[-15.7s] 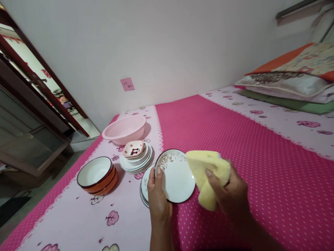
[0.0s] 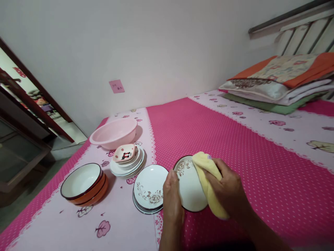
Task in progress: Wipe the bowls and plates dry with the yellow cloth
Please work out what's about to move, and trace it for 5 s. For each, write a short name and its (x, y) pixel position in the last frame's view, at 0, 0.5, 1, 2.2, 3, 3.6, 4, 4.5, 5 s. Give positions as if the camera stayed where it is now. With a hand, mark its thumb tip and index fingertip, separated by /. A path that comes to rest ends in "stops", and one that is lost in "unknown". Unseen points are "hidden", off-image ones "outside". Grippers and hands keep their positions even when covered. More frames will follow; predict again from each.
yellow cloth: (209, 180) (185, 187) (207, 191) (198, 172) (194, 210) (193, 221) (222, 206) (221, 205) (220, 201)
white floral plate with dark rim: (191, 183) (196, 183) (187, 186) (191, 193) (173, 175) (170, 169) (193, 168) (192, 164) (195, 161)
left hand: (175, 168)/(181, 166) (164, 168)/(183, 170) (170, 169)/(173, 168) (176, 170)/(180, 169) (149, 171)/(157, 164) (148, 170)/(158, 162) (184, 173)/(180, 169) (188, 173)/(181, 167) (192, 174)/(190, 172)
right hand: (206, 170)/(204, 164) (196, 198)/(178, 187) (202, 210)/(199, 221) (200, 184)/(187, 174) (200, 190)/(196, 190) (183, 180)/(180, 194) (208, 168)/(207, 172) (205, 171)/(202, 177) (206, 172)/(203, 176)

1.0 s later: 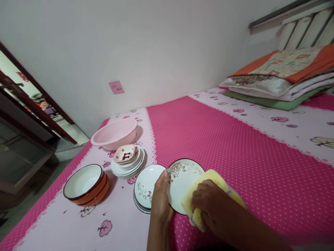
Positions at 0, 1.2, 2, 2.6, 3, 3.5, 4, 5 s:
yellow cloth: (206, 190) (197, 172) (193, 209) (193, 220) (222, 204) (220, 204) (220, 200) (212, 175)
white floral plate with dark rim: (186, 185) (189, 192) (173, 174) (170, 169) (192, 167) (191, 163) (195, 161) (198, 149)
left hand: (169, 169)/(173, 168) (175, 170)/(179, 169) (149, 171)/(157, 164) (148, 171)/(158, 162) (184, 173)/(180, 169) (188, 172)/(181, 167) (191, 174)/(190, 171) (193, 175)/(195, 178)
right hand: (202, 209)/(198, 220) (199, 183)/(186, 173) (199, 189)/(194, 190) (182, 179)/(180, 194) (208, 167)/(207, 171) (205, 170)/(202, 176) (206, 171)/(204, 175) (205, 156)/(206, 163)

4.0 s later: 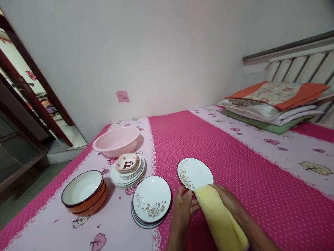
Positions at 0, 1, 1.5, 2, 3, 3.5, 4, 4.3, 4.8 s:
yellow cloth: (219, 218) (210, 191) (209, 188) (208, 187) (208, 189) (205, 204) (203, 217) (207, 233) (201, 220)
white floral plate with dark rim: (195, 175) (198, 163) (200, 161) stops
left hand: (192, 188)/(190, 185) (193, 189)/(195, 193) (193, 189)/(196, 194) (194, 189)/(195, 193) (196, 189)/(198, 193) (199, 204)/(200, 196) (198, 210)/(198, 202) (203, 234)/(198, 220) (141, 205)/(137, 219)
right hand: (205, 186)/(203, 190) (204, 171)/(205, 178) (206, 169)/(206, 175) (206, 169)/(205, 172) (208, 173)/(204, 177) (200, 188)/(197, 183) (202, 209)/(199, 210) (206, 219)/(198, 216) (205, 213)/(196, 208)

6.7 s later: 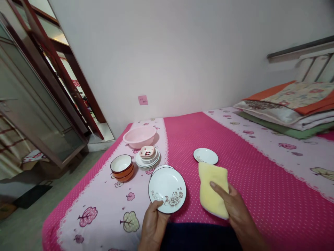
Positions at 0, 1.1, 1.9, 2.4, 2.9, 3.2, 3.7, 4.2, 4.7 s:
yellow cloth: (214, 190) (179, 208) (192, 202) (179, 187) (205, 181) (193, 180) (180, 187) (187, 210) (222, 188)
white floral plate with dark rim: (167, 190) (179, 194) (172, 193) (184, 205) (181, 201) (184, 201) (189, 205) (183, 196) (180, 203)
left hand: (164, 200)/(159, 185) (164, 192)/(176, 191) (155, 189)/(166, 183) (162, 196)/(173, 187) (156, 195)/(169, 185) (161, 193)/(174, 184) (168, 195)/(176, 186) (163, 189)/(179, 186) (158, 189)/(170, 183)
right hand: (209, 184)/(210, 179) (181, 216)/(170, 210) (193, 210)/(181, 206) (183, 194)/(172, 188) (210, 184)/(205, 174) (199, 186)/(197, 172) (183, 198)/(172, 184) (197, 221)/(182, 222) (223, 191)/(212, 183)

